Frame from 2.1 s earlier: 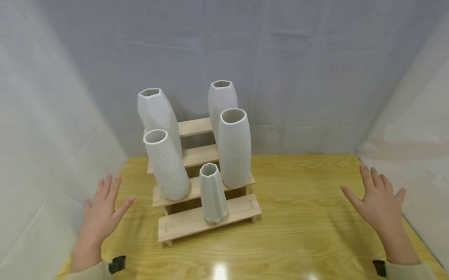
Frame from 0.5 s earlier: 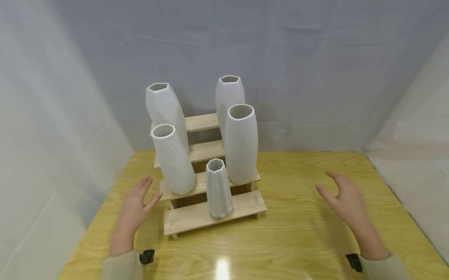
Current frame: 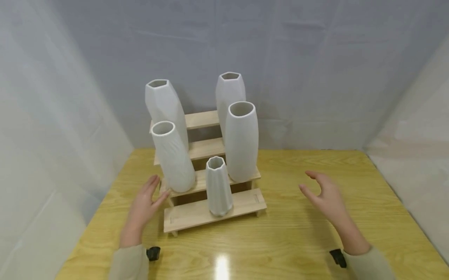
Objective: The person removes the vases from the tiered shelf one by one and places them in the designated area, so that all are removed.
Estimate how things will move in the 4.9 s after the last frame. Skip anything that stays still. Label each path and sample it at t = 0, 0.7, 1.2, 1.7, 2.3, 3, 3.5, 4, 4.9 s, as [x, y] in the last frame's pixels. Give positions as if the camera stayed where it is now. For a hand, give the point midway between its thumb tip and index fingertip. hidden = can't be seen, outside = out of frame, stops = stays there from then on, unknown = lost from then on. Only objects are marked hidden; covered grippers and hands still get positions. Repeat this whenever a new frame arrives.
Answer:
small white ribbed vase: [219, 187] [219, 187] [219, 187] [219, 187] [219, 187] [218, 187] [218, 187] [220, 188] [240, 187]
right hand: [294, 177] [263, 180] [241, 180] [225, 178] [215, 178] [211, 178] [211, 178] [212, 178] [233, 178]

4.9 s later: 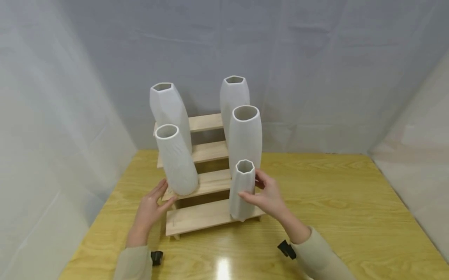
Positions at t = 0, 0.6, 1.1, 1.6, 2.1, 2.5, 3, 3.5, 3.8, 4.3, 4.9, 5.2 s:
small white ribbed vase: [243, 191] [270, 185] [293, 179] [308, 175] [323, 173] [332, 171] [341, 166] [348, 162] [353, 162] [360, 162] [364, 162] [365, 163]
right hand: [236, 181] [264, 174] [287, 169] [302, 165] [317, 163] [326, 162] [335, 154] [343, 151] [348, 151] [355, 151] [360, 151] [360, 152]

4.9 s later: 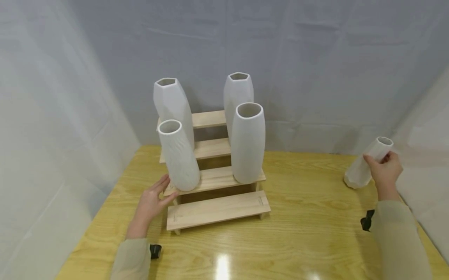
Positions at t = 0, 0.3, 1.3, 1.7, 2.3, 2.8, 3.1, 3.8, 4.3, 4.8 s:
right hand: [364, 152] [364, 153] [365, 154] [367, 154] [369, 160] [353, 161] [336, 158] [299, 156] [280, 156] [262, 154]

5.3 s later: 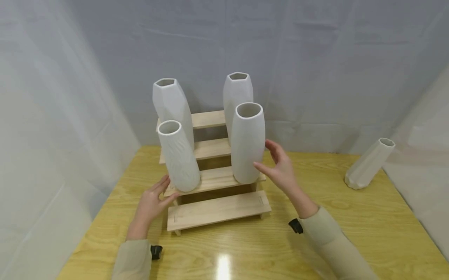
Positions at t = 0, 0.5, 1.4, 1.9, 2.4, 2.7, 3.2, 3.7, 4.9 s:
tall smooth white vase with round mouth: [248, 144] [248, 144] [248, 143] [248, 143] [249, 144] [251, 144] [259, 143] [269, 143] [287, 143]
right hand: [253, 151] [248, 148] [244, 145] [245, 146] [245, 147] [248, 147] [255, 146] [264, 147] [282, 146]

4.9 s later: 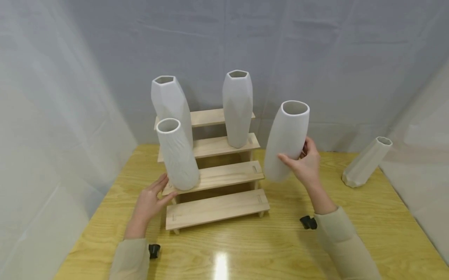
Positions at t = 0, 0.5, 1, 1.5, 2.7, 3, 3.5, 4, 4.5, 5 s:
tall smooth white vase with round mouth: [286, 142] [293, 143] [299, 145] [306, 146] [319, 151] [323, 152] [329, 152] [335, 153] [337, 155] [338, 158]
right hand: [281, 145] [286, 146] [293, 147] [300, 147] [312, 151] [315, 152] [321, 152] [327, 153] [330, 155] [331, 157]

